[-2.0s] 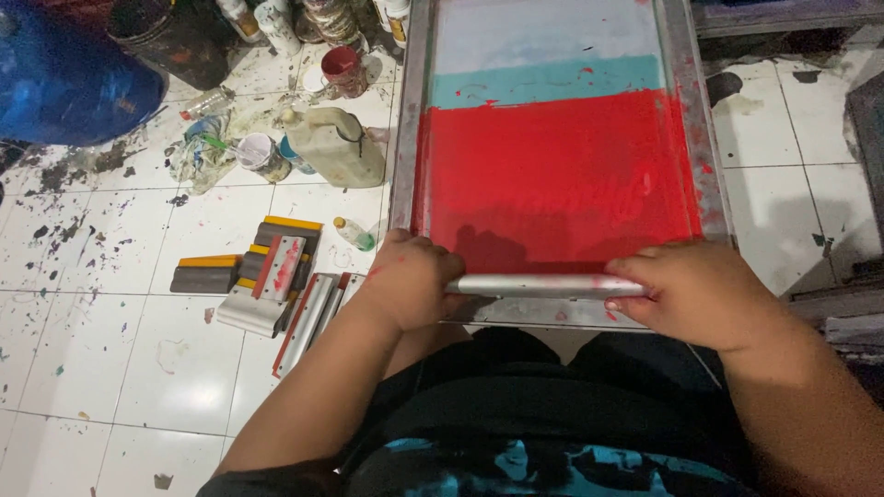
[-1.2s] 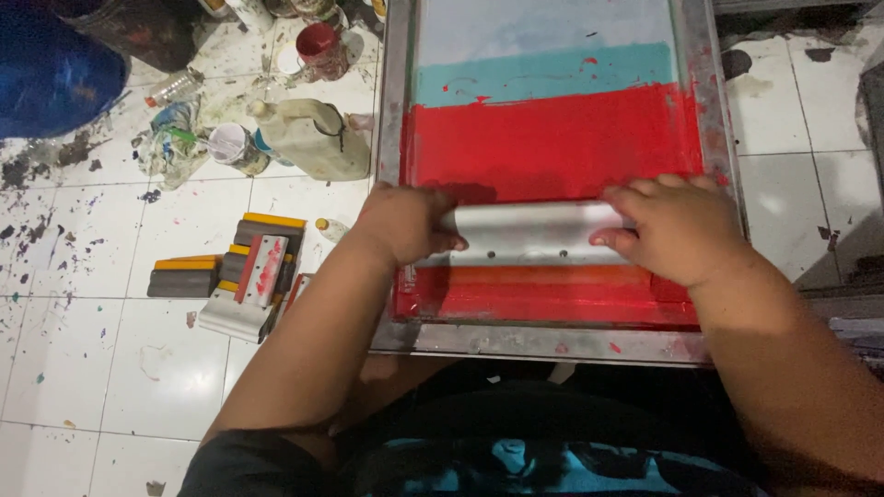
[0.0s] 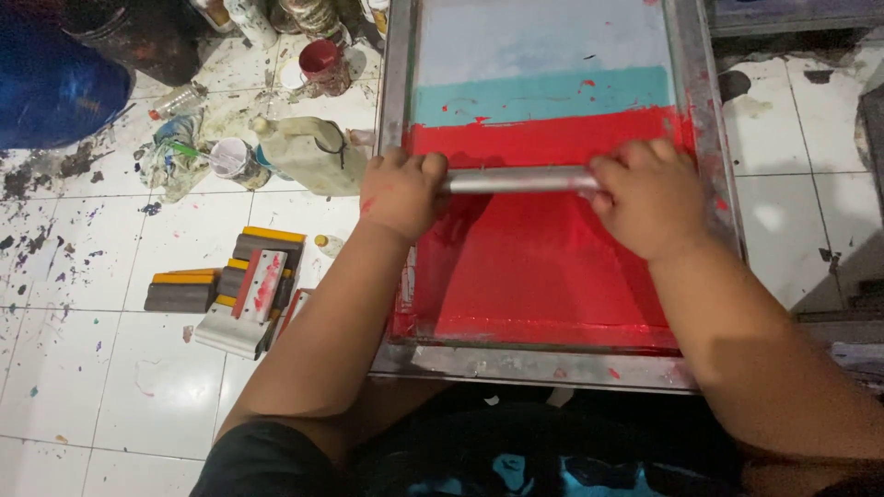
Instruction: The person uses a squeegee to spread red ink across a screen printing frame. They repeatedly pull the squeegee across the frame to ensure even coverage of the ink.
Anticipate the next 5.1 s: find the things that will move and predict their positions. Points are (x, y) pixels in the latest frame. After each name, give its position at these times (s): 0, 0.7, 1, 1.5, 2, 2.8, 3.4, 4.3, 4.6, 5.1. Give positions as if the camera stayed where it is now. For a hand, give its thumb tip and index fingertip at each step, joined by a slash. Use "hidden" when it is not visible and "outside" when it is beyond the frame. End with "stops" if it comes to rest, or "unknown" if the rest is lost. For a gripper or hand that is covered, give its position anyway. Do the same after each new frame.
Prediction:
large aluminium squeegee with orange-red blade: (522, 179) (531, 290) (536, 327) (534, 321) (527, 249) (534, 135) (542, 212) (594, 241) (693, 203) (604, 193)
left hand: (441, 197)/(431, 173) (442, 310)/(440, 284) (443, 343)/(443, 318) (446, 346)/(427, 324) (459, 271)/(456, 231) (446, 152)/(456, 127) (448, 224)/(457, 209) (428, 316)/(375, 272) (425, 330)/(391, 272) (485, 247)/(470, 175)
right hand: (593, 198)/(594, 165) (615, 329)/(598, 293) (625, 359)/(600, 323) (611, 343)/(600, 296) (584, 255)/(592, 223) (611, 153)/(615, 133) (617, 244)/(602, 209) (676, 333)/(673, 304) (720, 310)/(694, 291) (737, 239)/(727, 185)

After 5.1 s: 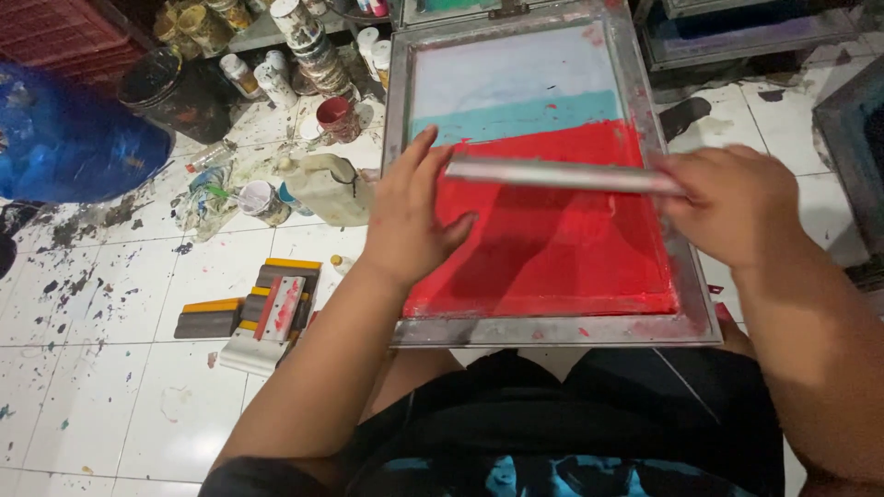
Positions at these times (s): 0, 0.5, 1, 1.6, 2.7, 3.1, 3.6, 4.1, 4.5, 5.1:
large aluminium squeegee with orange-red blade: (564, 175) (544, 161) (548, 202) (553, 253) (554, 245) (566, 300) (570, 251) (555, 183) (550, 136) (559, 188)
left hand: (468, 214)/(449, 150) (469, 189)/(480, 164) (468, 227)/(477, 213) (469, 280)/(477, 259) (478, 263)/(486, 245) (510, 328)/(489, 301) (494, 260)/(487, 246) (493, 187)/(481, 172) (475, 144)/(473, 130) (477, 204)/(492, 197)
right hand: (669, 198)/(655, 158) (610, 170)/(604, 155) (616, 218)/(607, 196) (638, 271)/(622, 250) (623, 266)/(614, 241) (644, 326)/(626, 295) (640, 256)/(625, 221) (625, 184)/(617, 157) (620, 145)/(617, 119) (641, 195)/(620, 173)

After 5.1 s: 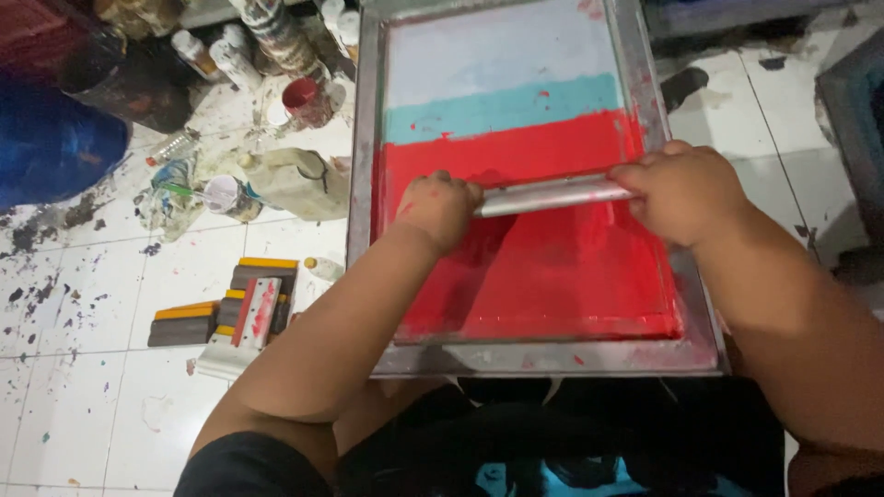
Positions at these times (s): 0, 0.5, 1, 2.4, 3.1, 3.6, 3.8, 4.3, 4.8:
large aluminium squeegee with orange-red blade: (544, 195) (566, 248) (572, 287) (538, 294) (401, 244) (393, 246) (389, 246) (365, 251) (345, 256)
left hand: (452, 215)/(470, 205) (453, 262)/(476, 253) (459, 295)/(481, 289) (439, 294)/(435, 287) (344, 280)/(363, 289) (336, 291)/(367, 296) (337, 290)/(361, 303) (318, 291)/(341, 291) (315, 295)/(338, 311)
right hand: (635, 201)/(611, 175) (658, 260)/(625, 232) (666, 308)/(652, 286) (726, 202)/(712, 188) (696, 251)/(695, 245) (682, 254)/(678, 248) (707, 241)/(680, 238) (710, 295)/(723, 283) (684, 311)/(696, 295)

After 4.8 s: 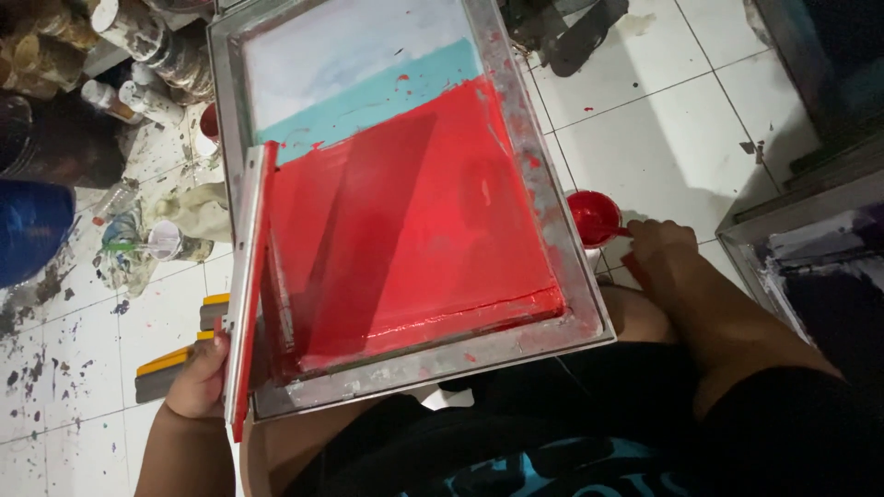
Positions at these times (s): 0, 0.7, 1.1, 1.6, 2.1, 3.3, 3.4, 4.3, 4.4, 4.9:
large aluminium squeegee with orange-red blade: (249, 287) (248, 285) (257, 283) (250, 283) (257, 290) (322, 296) (317, 305) (323, 339) (324, 343) (330, 344)
red ink-covered spatula: (609, 228) (646, 247) (665, 241) (644, 256) (660, 260) (634, 144) (555, 159) (459, 306) (452, 301) (472, 244)
left hand: (220, 336)/(258, 344) (222, 334)/(265, 324) (231, 331)/(249, 340) (225, 330)/(246, 346) (227, 338)/(254, 343) (262, 354)/(289, 341) (257, 361)/(281, 351) (243, 414)/(256, 416) (240, 421)/(249, 429) (245, 425)/(260, 419)
right hand: (621, 259)/(633, 238) (688, 276)/(690, 266) (718, 271)/(709, 266) (706, 328)/(692, 303) (704, 291)/(694, 311) (673, 242)/(677, 227) (625, 250)/(617, 233) (561, 355)/(550, 311) (558, 350)/(547, 308) (575, 315)/(574, 273)

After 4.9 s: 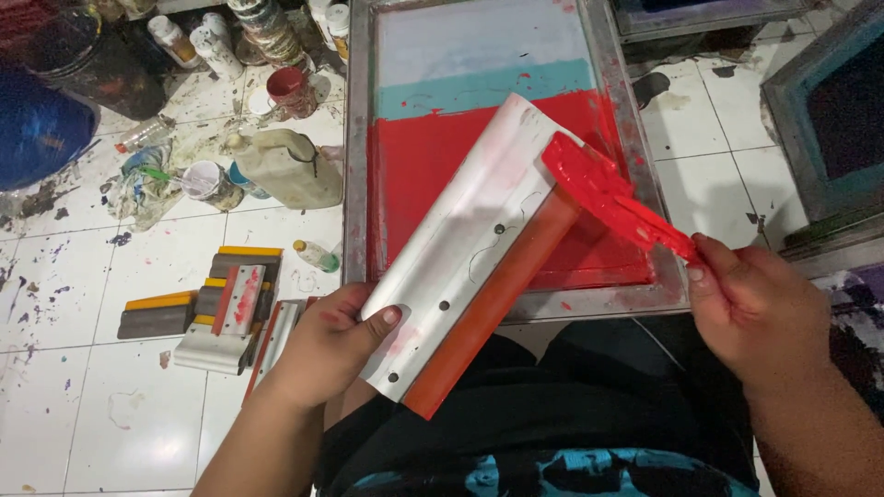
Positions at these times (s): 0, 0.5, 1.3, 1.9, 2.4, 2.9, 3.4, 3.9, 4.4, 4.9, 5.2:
large aluminium squeegee with orange-red blade: (483, 257) (490, 254) (506, 269) (512, 281) (505, 274) (479, 253) (470, 250) (466, 246) (495, 230) (539, 173) (510, 138)
red ink-covered spatula: (616, 202) (687, 135) (685, 99) (655, 113) (629, 131) (673, 111) (578, 153) (751, 192) (663, 271) hidden hidden
left hand: (397, 310)/(395, 315) (396, 301)/(407, 300) (411, 310)/(428, 303) (412, 313)/(418, 316) (409, 307)/(422, 304) (416, 294)/(440, 303) (424, 290)/(451, 293) (414, 286)/(428, 285) (446, 268)/(454, 263) (449, 221)/(429, 201) (414, 153)/(423, 146)
right hand: (697, 269)/(702, 236) (755, 218)/(778, 190) (705, 203)/(725, 179) (692, 212)/(692, 182) (680, 224)/(681, 192) (681, 226)/(689, 198) (631, 236)/(633, 211) (762, 245)/(772, 248) (668, 285)/(665, 274) (647, 202)/(714, 120) (596, 144)/(595, 128)

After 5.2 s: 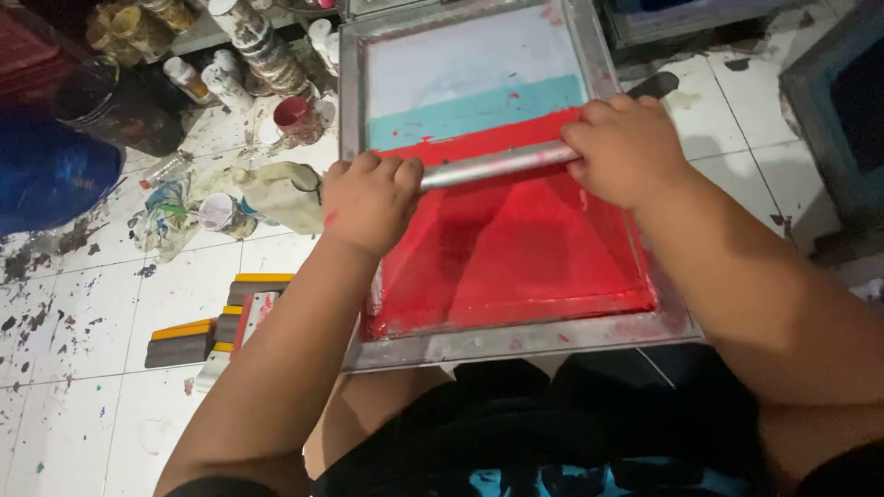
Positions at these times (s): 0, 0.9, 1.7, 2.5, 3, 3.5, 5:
large aluminium squeegee with orange-red blade: (490, 166) (489, 208) (495, 264) (488, 150) (483, 163) (494, 236) (496, 118)
left hand: (395, 187)/(403, 180) (409, 231)/(417, 218) (426, 277)/(422, 250) (420, 171)/(412, 147) (409, 195)/(424, 168) (420, 266)/(430, 238) (421, 151)/(405, 130)
right hand: (580, 165)/(578, 148) (565, 217)/(556, 194) (576, 255)/(564, 223) (555, 143)/(555, 114) (557, 179)/(563, 154) (571, 256)/(567, 228) (567, 119)/(561, 88)

